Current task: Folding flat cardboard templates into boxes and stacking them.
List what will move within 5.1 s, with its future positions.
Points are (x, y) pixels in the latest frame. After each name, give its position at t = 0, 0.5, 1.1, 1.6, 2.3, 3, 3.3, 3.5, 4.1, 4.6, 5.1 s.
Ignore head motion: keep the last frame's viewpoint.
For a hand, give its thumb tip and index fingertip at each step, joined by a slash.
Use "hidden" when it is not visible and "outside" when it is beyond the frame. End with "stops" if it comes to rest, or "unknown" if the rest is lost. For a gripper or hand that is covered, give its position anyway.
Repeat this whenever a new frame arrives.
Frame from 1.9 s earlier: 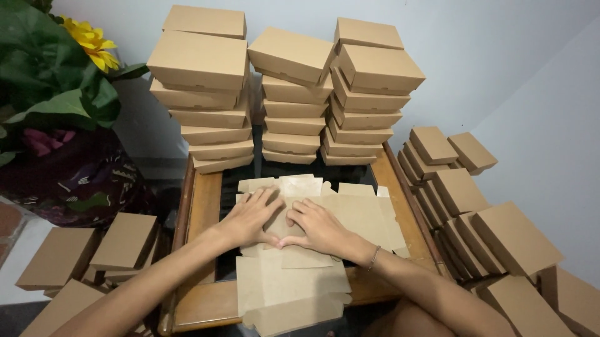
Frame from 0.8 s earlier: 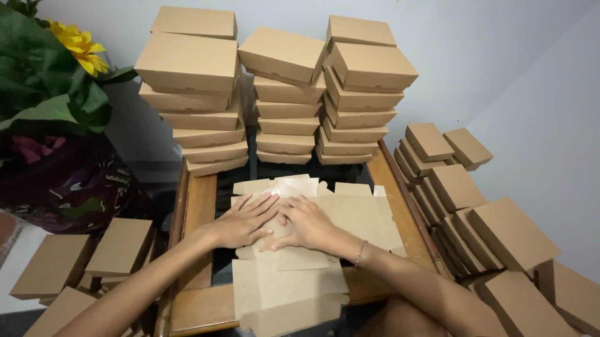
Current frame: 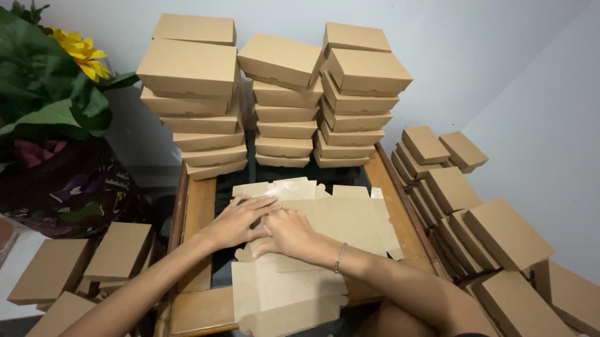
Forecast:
flat brown cardboard box template: (324, 226) (325, 225) (321, 221) (319, 220) (319, 221) (319, 220) (316, 220) (315, 220) (307, 221) (316, 210) (299, 209)
left hand: (272, 236)/(275, 209) (275, 235)/(279, 208) (271, 233)/(276, 206) (268, 234)/(271, 208) (267, 234)/(271, 209) (270, 235)/(272, 211) (270, 250)/(262, 236) (269, 249)/(255, 250) (250, 241)/(240, 247) (274, 227)/(267, 231) (249, 245)/(238, 240)
right hand: (258, 258)/(275, 235) (258, 258)/(283, 237) (274, 250)/(297, 232) (276, 249)/(298, 233) (252, 256)/(275, 238) (289, 244)/(306, 230) (295, 263)/(305, 236) (298, 273)/(300, 233) (290, 271)/(286, 241) (295, 253)/(292, 232) (290, 253)/(282, 232)

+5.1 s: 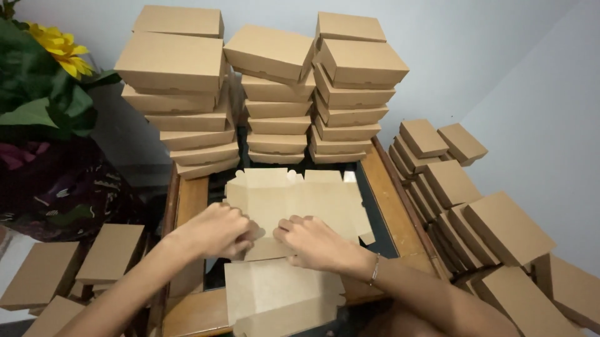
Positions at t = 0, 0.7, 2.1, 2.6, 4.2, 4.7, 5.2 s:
flat brown cardboard box template: (300, 211) (304, 216) (311, 211) (312, 212) (289, 207) (298, 208) (307, 209)
left hand: (249, 247)/(237, 242) (268, 248)/(258, 251) (269, 236)/(253, 226) (268, 238)/(255, 229) unknown
right hand: (290, 256)/(283, 234) (290, 245)/(291, 249) (296, 248)/(306, 223) (285, 251)/(297, 228) (259, 253)/(273, 232) (267, 252)/(283, 233) (286, 250)/(297, 233)

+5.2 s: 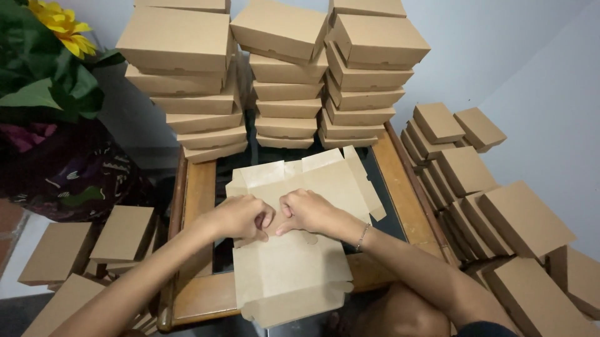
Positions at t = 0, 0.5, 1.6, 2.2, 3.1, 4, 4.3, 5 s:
flat brown cardboard box template: (303, 194) (306, 194) (277, 195) (282, 197) (281, 199) (274, 199) (275, 200) (279, 200)
left hand: (263, 242)/(260, 230) (262, 236)/(261, 222) (257, 219)/(255, 211) (277, 223)/(279, 215) (283, 230)/(282, 216) (275, 217)/(270, 215) (277, 203)/(274, 209) (288, 220)/(282, 209)
right hand: (283, 235)/(294, 218) (291, 235)/(303, 218) (301, 242)/(297, 217) (296, 237)/(299, 226) (298, 222)/(302, 218) (279, 237)/(292, 217) (275, 235)/(290, 217) (288, 236)/(305, 220)

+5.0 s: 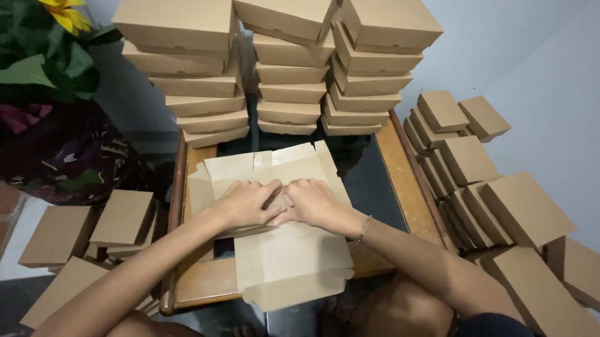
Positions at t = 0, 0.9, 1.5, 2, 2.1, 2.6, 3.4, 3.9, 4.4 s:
flat brown cardboard box template: (267, 189) (258, 187) (233, 195) (230, 198) (230, 198) (232, 196) (236, 184) stops
left hand: (278, 209)/(271, 198) (269, 216)/(260, 212) (256, 229)/(245, 218) (270, 238)/(262, 225) (270, 235)/(262, 227) (267, 215)/(269, 219) (258, 212)/(247, 207) (254, 207)/(250, 205) (256, 197)/(252, 200)
right hand: (280, 225)/(296, 207) (305, 236)/(300, 206) (298, 234)/(287, 208) (298, 227)/(287, 209) (298, 224)/(289, 209) (293, 208)/(298, 208) (302, 219)/(307, 199) (288, 222)/(299, 201) (269, 221)/(282, 201)

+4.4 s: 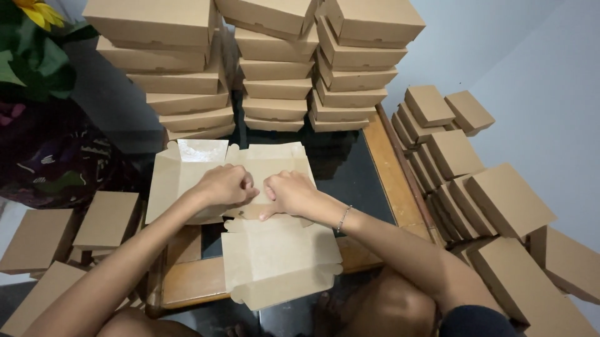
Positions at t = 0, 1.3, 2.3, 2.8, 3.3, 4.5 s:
flat brown cardboard box template: (232, 183) (231, 185) (226, 185) (220, 185) (220, 186) (211, 189)
left hand: (252, 196)/(247, 199) (250, 187)/(244, 195) (278, 217)/(266, 215) (262, 220)/(253, 216) (280, 227)/(270, 219) (275, 220)/(263, 215)
right hand: (264, 220)/(278, 200) (265, 219)/(283, 199) (293, 237)/(296, 203) (288, 238)/(288, 215) (285, 229)/(293, 216) (288, 222)/(297, 203)

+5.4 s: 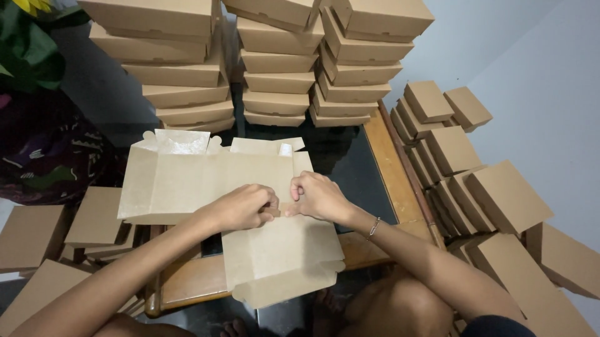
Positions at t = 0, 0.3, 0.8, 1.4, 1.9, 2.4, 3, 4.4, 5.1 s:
flat brown cardboard box template: (219, 181) (221, 181) (222, 182) (238, 165) (239, 193) (283, 200) (291, 222) (311, 208) (312, 209)
left hand: (270, 220)/(267, 215) (272, 219)/(269, 215) (243, 221)/(243, 217) (255, 170)/(244, 173) (269, 255)/(285, 194) (186, 212)/(268, 200) (248, 234)/(255, 221) (251, 245)/(248, 247) (246, 240)/(249, 236)
right hand: (290, 217)/(300, 202) (285, 215)/(303, 200) (297, 218)/(307, 200) (258, 273)/(248, 188) (277, 187)/(271, 166) (322, 158)/(313, 166) (290, 202)/(282, 180) (291, 257)/(290, 236) (277, 270)/(264, 244)

